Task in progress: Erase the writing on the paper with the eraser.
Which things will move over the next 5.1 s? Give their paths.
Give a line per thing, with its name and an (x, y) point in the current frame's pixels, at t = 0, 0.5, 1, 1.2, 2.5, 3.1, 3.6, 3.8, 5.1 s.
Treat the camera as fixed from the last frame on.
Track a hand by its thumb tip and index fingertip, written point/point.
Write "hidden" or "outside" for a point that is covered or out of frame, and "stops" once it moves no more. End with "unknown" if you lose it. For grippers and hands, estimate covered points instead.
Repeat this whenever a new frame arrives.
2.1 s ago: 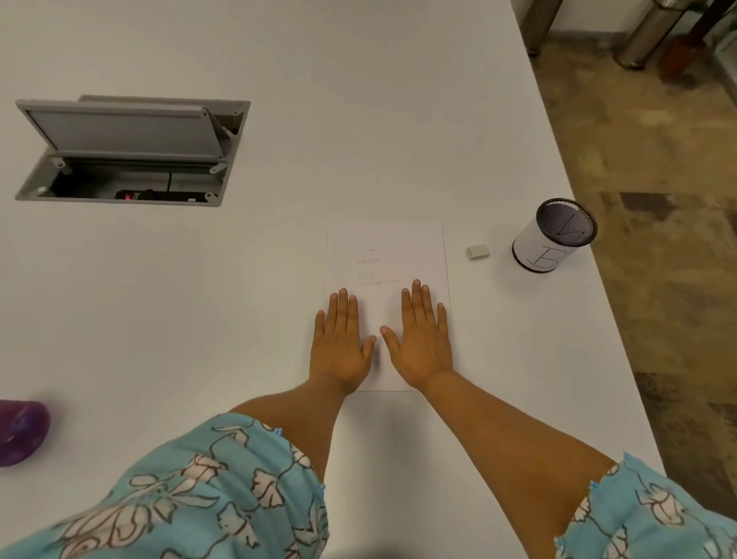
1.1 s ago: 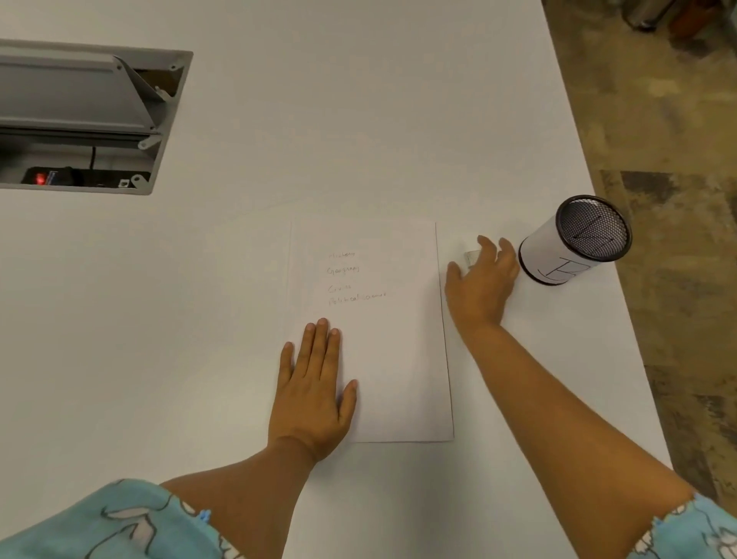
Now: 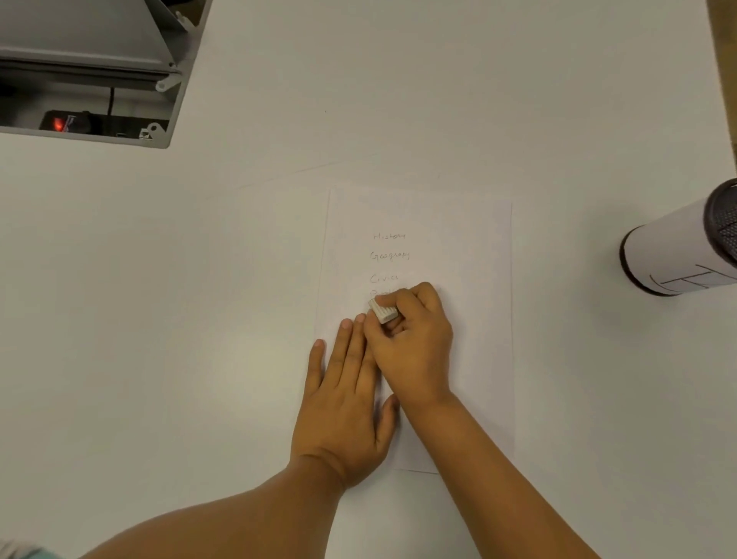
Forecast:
small white eraser: (383, 310) (386, 297) (387, 309) (382, 291) (408, 295) (379, 310) (380, 280) (385, 301) (387, 302)
right hand: (368, 310)/(374, 299) (376, 306)/(383, 291) (374, 313)/(378, 295) (375, 292)/(378, 277) (399, 295)/(409, 280) (371, 304)/(377, 287) (375, 281)/(379, 267) (377, 301)/(383, 285) (379, 295)/(385, 281)

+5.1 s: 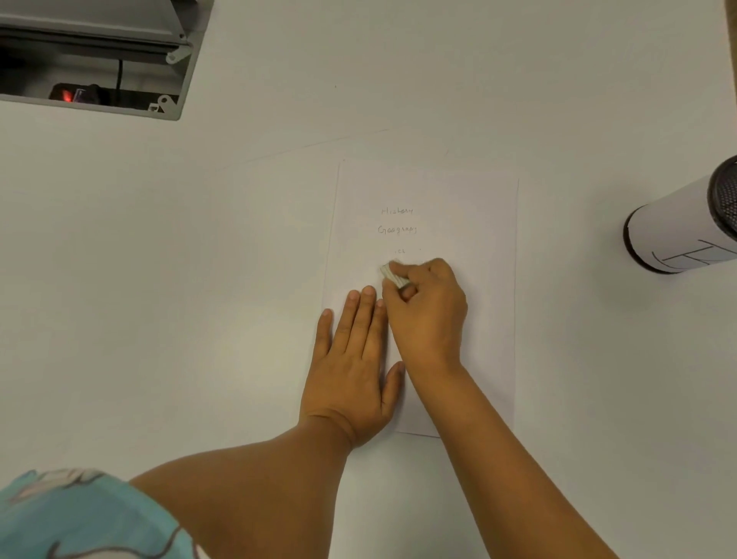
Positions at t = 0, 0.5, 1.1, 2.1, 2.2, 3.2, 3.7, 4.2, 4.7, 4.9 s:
small white eraser: (394, 274) (404, 254) (426, 241) (444, 273) (451, 272) (477, 263) (471, 308) (480, 376) (463, 391) (443, 396)
white sheet of paper: (419, 295) (419, 296) (418, 296) (419, 297) (420, 297) (425, 303) (431, 359) (431, 426) (436, 414) (437, 414)
left hand: (398, 355)/(376, 300) (397, 356)/(376, 301) (396, 356)/(375, 301) (398, 356)/(389, 300) (398, 356)/(389, 301) (400, 361)/(394, 305) (415, 446)/(403, 371) (390, 415)/(366, 341) (378, 404)/(365, 339) (378, 403)/(364, 338)
right hand: (386, 268)/(392, 254) (397, 251)/(404, 240) (420, 240)/(426, 227) (431, 274)/(442, 273) (431, 272)/(441, 270) (473, 267)/(482, 251) (472, 318)/(480, 298) (475, 381)/(487, 363) (450, 388)/(465, 379) (434, 397)/(447, 386)

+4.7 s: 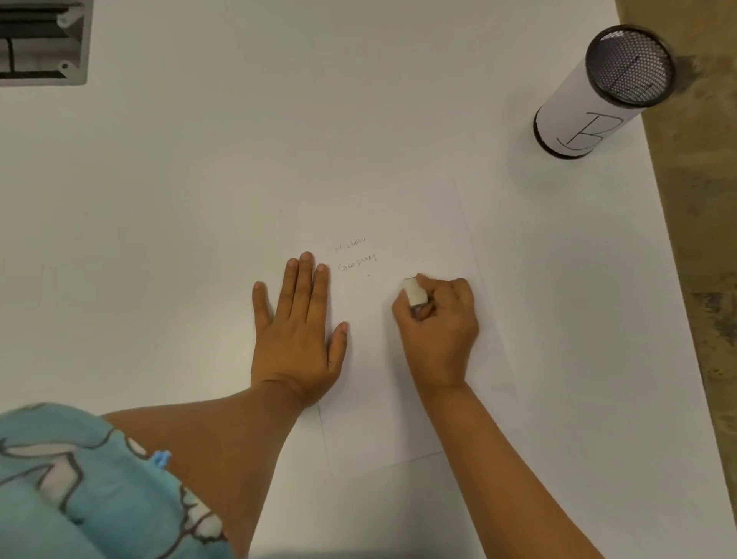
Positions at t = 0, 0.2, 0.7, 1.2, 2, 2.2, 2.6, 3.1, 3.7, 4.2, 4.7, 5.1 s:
small white eraser: (415, 292) (398, 300) (421, 289) (421, 292) (406, 318) (411, 281) (411, 269) (438, 271) (366, 313) (389, 287) (375, 267) (380, 264)
left hand: (339, 317)/(317, 263) (340, 316)/(316, 262) (339, 317)/(316, 263) (339, 316)/(315, 262) (373, 380)/(311, 248) stops
right hand: (403, 292)/(415, 281) (390, 302)/(400, 290) (400, 293)/(411, 282) (407, 293)/(418, 284) (395, 318)/(407, 307) (401, 282)/(413, 270) (402, 269)/(413, 256) (414, 278)/(426, 263) (363, 311)/(373, 293) (377, 288)/(385, 272) (369, 266)/(378, 250) (371, 264)/(381, 250)

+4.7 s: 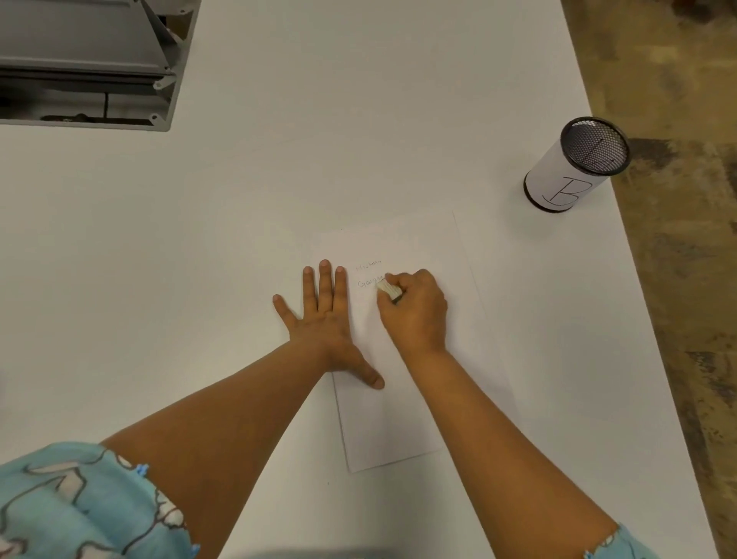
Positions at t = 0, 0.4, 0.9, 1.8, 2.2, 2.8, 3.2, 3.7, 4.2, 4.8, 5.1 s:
small white eraser: (389, 288) (393, 286) (391, 291) (372, 279) (377, 305) (404, 272) (411, 270) (385, 286) (377, 294) (371, 305) (365, 297)
left hand: (387, 384)/(336, 266) (386, 383)/(336, 265) (386, 380)/(336, 265) (385, 380)/(338, 265) (381, 358)/(336, 247) (377, 352)/(333, 241) (377, 353)/(332, 241) (377, 352)/(333, 240) (376, 352)/(333, 241) (373, 349)/(333, 241) (370, 345)/(333, 241)
right hand: (384, 287)/(392, 274) (386, 286)/(394, 275) (381, 291)/(389, 280) (367, 281)/(374, 265) (366, 308)/(373, 290) (394, 272)/(405, 262) (400, 269)/(410, 261) (375, 284)/(385, 273) (368, 294)/(378, 280) (358, 299)/(369, 285) (355, 296)/(364, 283)

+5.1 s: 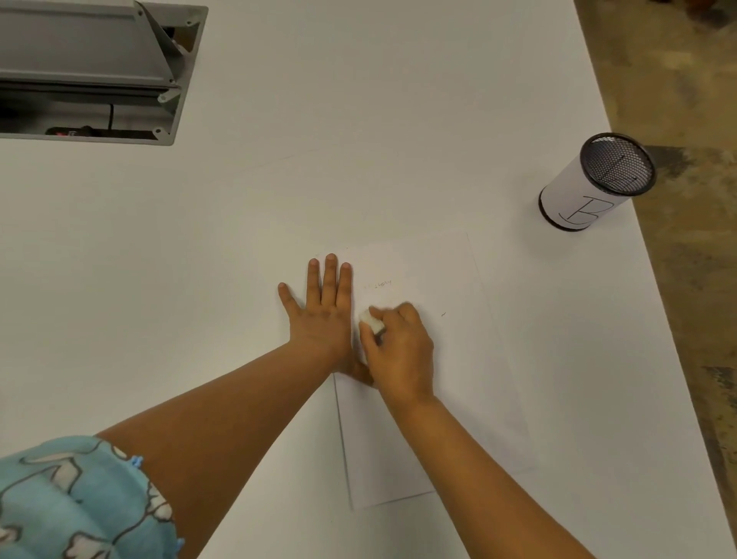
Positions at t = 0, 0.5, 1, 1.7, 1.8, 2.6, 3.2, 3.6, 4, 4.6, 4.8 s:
small white eraser: (372, 320) (371, 311) (372, 342) (390, 278) (391, 280) (423, 280) (372, 297) (371, 298) (370, 292) (415, 273) (379, 292)
left hand: (376, 370)/(339, 261) (380, 372)/(338, 261) (376, 369)/(337, 261) (385, 381)/(338, 261) (385, 380)/(338, 260) (375, 364)/(347, 247) stops
right hand: (362, 319)/(371, 305) (362, 311)/(372, 298) (360, 337)/(371, 324) (381, 279)/(390, 269) (382, 276)/(391, 266) (413, 280)/(427, 269) (366, 293)/(374, 283) (365, 296)/(371, 285) (365, 289)/(371, 280) (414, 270)/(419, 267) (375, 288)/(381, 279)

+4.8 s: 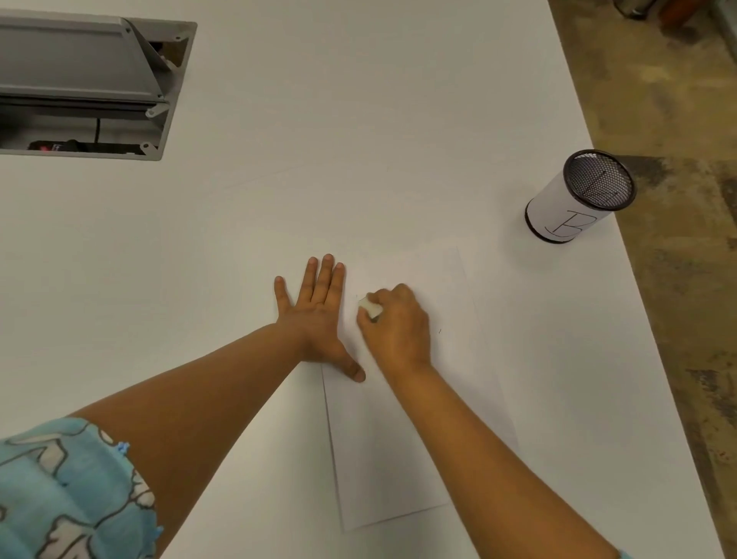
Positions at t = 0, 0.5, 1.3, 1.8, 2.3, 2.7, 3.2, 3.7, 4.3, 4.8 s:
small white eraser: (370, 307) (387, 320) (350, 300) (394, 300) (463, 329) (460, 307) (452, 321) (463, 327) (406, 362) (399, 333)
left hand: (365, 378)/(337, 261) (371, 376)/(327, 262) (367, 404)/(324, 288) (366, 408)/(324, 288) (381, 388)/(324, 305) (384, 398)/(347, 333) (369, 396)/(338, 336) (366, 402)/(344, 345) stops
right hand: (366, 303)/(372, 293) (378, 317)/(386, 306) (345, 306)/(352, 293) (388, 300)/(395, 288) (461, 315)/(450, 319) (444, 299)/(436, 311) (458, 308)/(437, 307) (466, 317)/(449, 314) (403, 358)/(412, 343) (389, 334)/(397, 321)

